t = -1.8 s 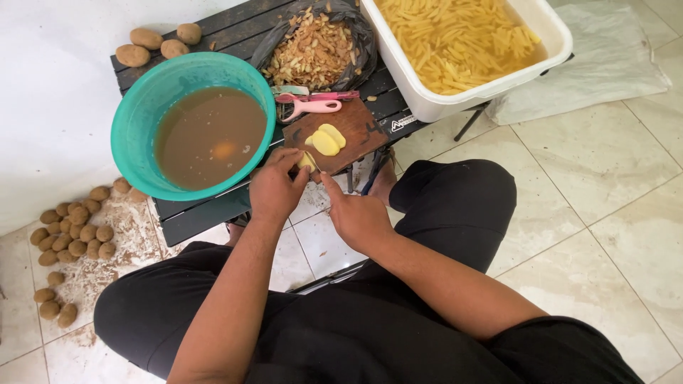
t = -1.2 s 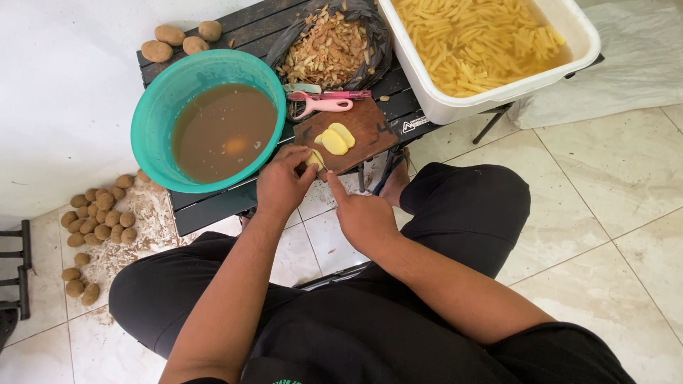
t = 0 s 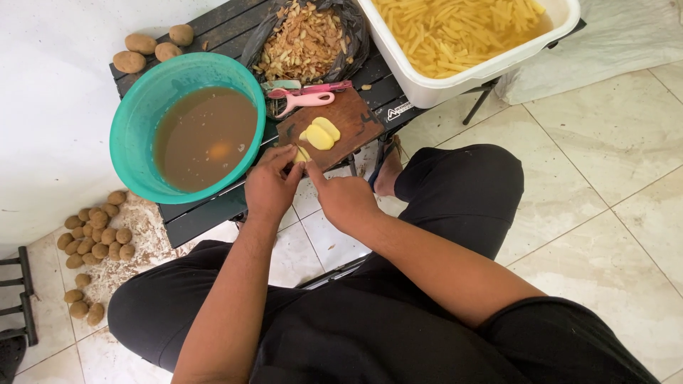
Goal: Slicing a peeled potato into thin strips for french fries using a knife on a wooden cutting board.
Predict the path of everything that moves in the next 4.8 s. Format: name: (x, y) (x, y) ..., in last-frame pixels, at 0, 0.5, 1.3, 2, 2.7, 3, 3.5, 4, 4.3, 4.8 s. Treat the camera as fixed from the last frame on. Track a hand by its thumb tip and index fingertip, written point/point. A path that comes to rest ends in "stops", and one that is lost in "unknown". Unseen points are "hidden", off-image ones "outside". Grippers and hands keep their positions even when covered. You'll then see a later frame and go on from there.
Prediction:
knife with orange handle: (305, 159) (310, 164) (309, 164) (308, 167) (304, 160) (304, 162) (319, 164) (307, 169) (304, 164) (304, 164)
right hand: (324, 186)/(313, 162) (330, 201)/(318, 170) (329, 197)/(323, 170) (326, 199)/(316, 170) (318, 191)/(308, 162) (321, 192)/(310, 164) (339, 190)/(331, 165) (327, 201)/(317, 170) (323, 195)/(310, 167) (322, 198)/(312, 166)

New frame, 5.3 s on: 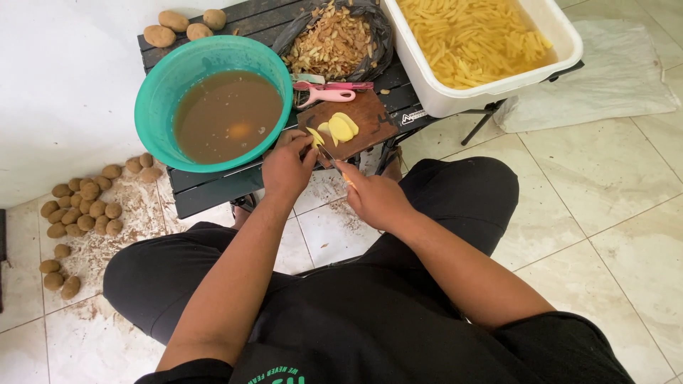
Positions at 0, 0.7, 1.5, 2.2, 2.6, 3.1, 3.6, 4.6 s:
knife with orange handle: (334, 163) (384, 144) (334, 139) (326, 144) (316, 140) (322, 149) (333, 162) (318, 146)
peeled potato slice: (315, 137) (324, 131) (336, 125) stops
peeled potato slice: (340, 129) (349, 125) (301, 141) (314, 136) stops
left hand: (317, 150)/(312, 138) (346, 121)/(338, 119) (303, 157)/(303, 148) (319, 146)/(309, 128) (316, 149)/(308, 130) (315, 150)/(310, 132) (316, 151)/(306, 131) (310, 149)/(306, 131)
right hand: (351, 189)/(340, 163) (388, 165)/(385, 135) (344, 164)/(337, 139) (337, 177)/(334, 147) (329, 168)/(322, 140) (338, 185)/(329, 153) (353, 191)/(347, 163) (331, 181)/(322, 150)

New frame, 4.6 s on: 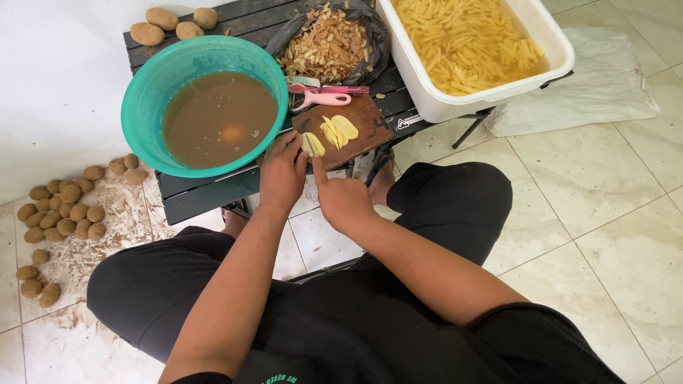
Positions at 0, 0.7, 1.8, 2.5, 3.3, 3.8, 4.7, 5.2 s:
knife with orange handle: (313, 151) hidden (316, 163) (404, 138) (310, 166) (324, 150) (317, 144) (334, 161)
peeled potato slice: (313, 144) (313, 141) (313, 143) (323, 135) (338, 125) stops
peeled potato slice: (345, 127) (345, 127) (345, 127) (349, 130) (304, 165) (312, 148) (310, 140) (314, 144)
peeled potato slice: hidden hidden hidden hidden (314, 141) (322, 134) (327, 130) (327, 130)
left hand: (305, 154)/(300, 136) (305, 153)/(301, 135) (303, 151)/(302, 137) (356, 144)/(345, 122) (284, 162)/(288, 162) (295, 142)/(300, 142) (313, 159)/(305, 139) (314, 160)/(304, 140)
right hand: (327, 187)/(317, 155) (325, 172)/(324, 161) (332, 204)/(324, 168) (408, 157)/(409, 131) (329, 184)/(315, 163) (339, 170)/(331, 147) (328, 165)/(326, 156) (356, 193)/(348, 166)

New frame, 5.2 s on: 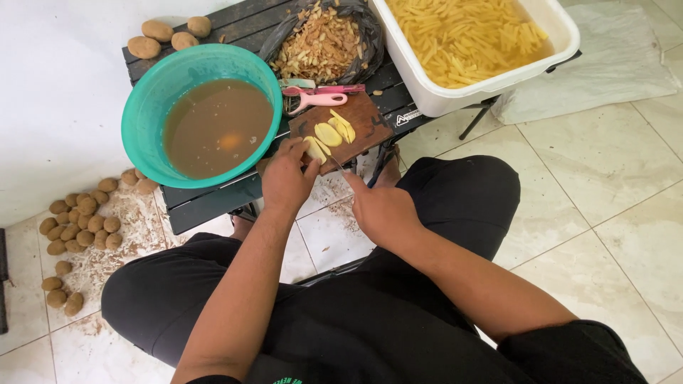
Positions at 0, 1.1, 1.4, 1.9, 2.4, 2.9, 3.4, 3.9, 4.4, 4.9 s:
knife with orange handle: (337, 164) (341, 176) (329, 151) (314, 140) (330, 168) (339, 180) (387, 144) stops
left hand: (318, 164)/(307, 144) (319, 166)/(307, 149) (317, 167)/(308, 152) (315, 165)/(308, 150) (314, 164)/(309, 150) (313, 164)/(306, 150) (341, 141)/(351, 120) (338, 134)/(352, 118) (342, 136)/(345, 127) (342, 142)/(339, 123)
right hand: (361, 196)/(352, 169) (366, 206)/(351, 177) (344, 172)/(337, 147) (329, 166)/(326, 145) (353, 202)/(340, 172) (361, 214)/(349, 188) (398, 165)/(391, 139) stops

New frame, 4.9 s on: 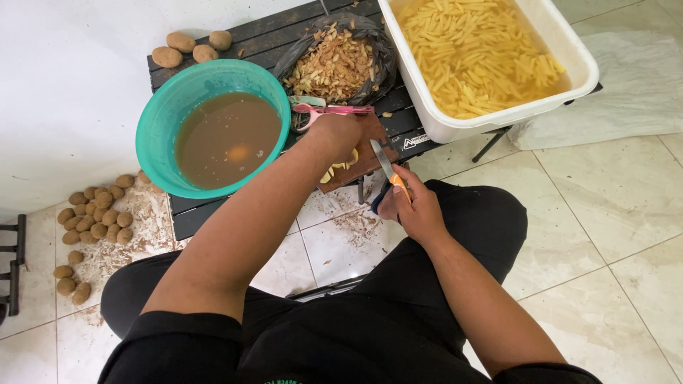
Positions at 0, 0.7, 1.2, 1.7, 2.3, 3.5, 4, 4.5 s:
knife with orange handle: (388, 171) (330, 189) (330, 169) (330, 174) (341, 168) (329, 185) (342, 204) (318, 162)
peeled potato slice: (326, 176) (326, 176) (326, 176) (326, 162) (337, 156) stops
peeled potato slice: hidden (305, 154) (308, 180) (305, 182) (320, 165) stops
left hand: (347, 161)/(346, 141) (300, 160)/(303, 139) (299, 182)/(299, 169) (296, 181)/(297, 169) (315, 167)/(311, 152) (320, 181)/(316, 160) stops
right hand: (400, 190)/(393, 166) (351, 212)/(336, 188) (349, 196)/(341, 173) (349, 200)/(339, 176) (358, 197)/(351, 171) (345, 224)/(336, 192) (360, 233)/(352, 201) (330, 191)/(328, 164)

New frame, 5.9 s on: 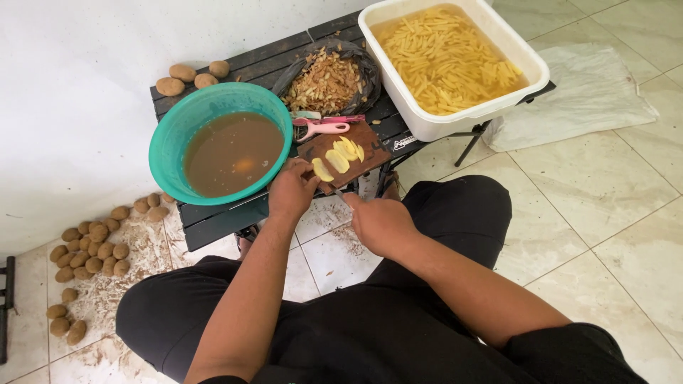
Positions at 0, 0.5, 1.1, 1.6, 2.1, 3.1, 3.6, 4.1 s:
knife with orange handle: (339, 194) (314, 161) (324, 184) (373, 182) (360, 135) (410, 117) (415, 99) (464, 84)
wooden cutting board: (344, 156) (344, 156) (344, 156) (343, 162) (342, 166) (357, 168) (409, 67) (421, 70)
peeled potato slice: (355, 149) (355, 149) (355, 149) (355, 149) (360, 152) (378, 161) (429, 64) hidden
peeled potato slice: (345, 149) (345, 149) (345, 149) (345, 149) (351, 153) (366, 159) (420, 62) hidden
peeled potato slice: (337, 161) (337, 161) (337, 161) (337, 161) (345, 166) (357, 172) (413, 72) hidden
peeled potato slice: (321, 170) (317, 165) (322, 170) (323, 175) (329, 176) (332, 182) (389, 74) hidden
left hand: (317, 180)/(312, 168) (316, 179)/(314, 168) (314, 178)/(316, 167) (312, 194)/(297, 175) (308, 199)/(297, 184) (300, 201)/(290, 178) (358, 90)/(346, 63) (377, 84)/(366, 58)
right hand: (357, 212)/(349, 189) (329, 184)/(326, 167) (339, 217)/(330, 188) (386, 203)/(376, 178) (371, 137)/(357, 130) (431, 128)/(415, 119) (437, 133)/(423, 105) (473, 115)/(465, 98)

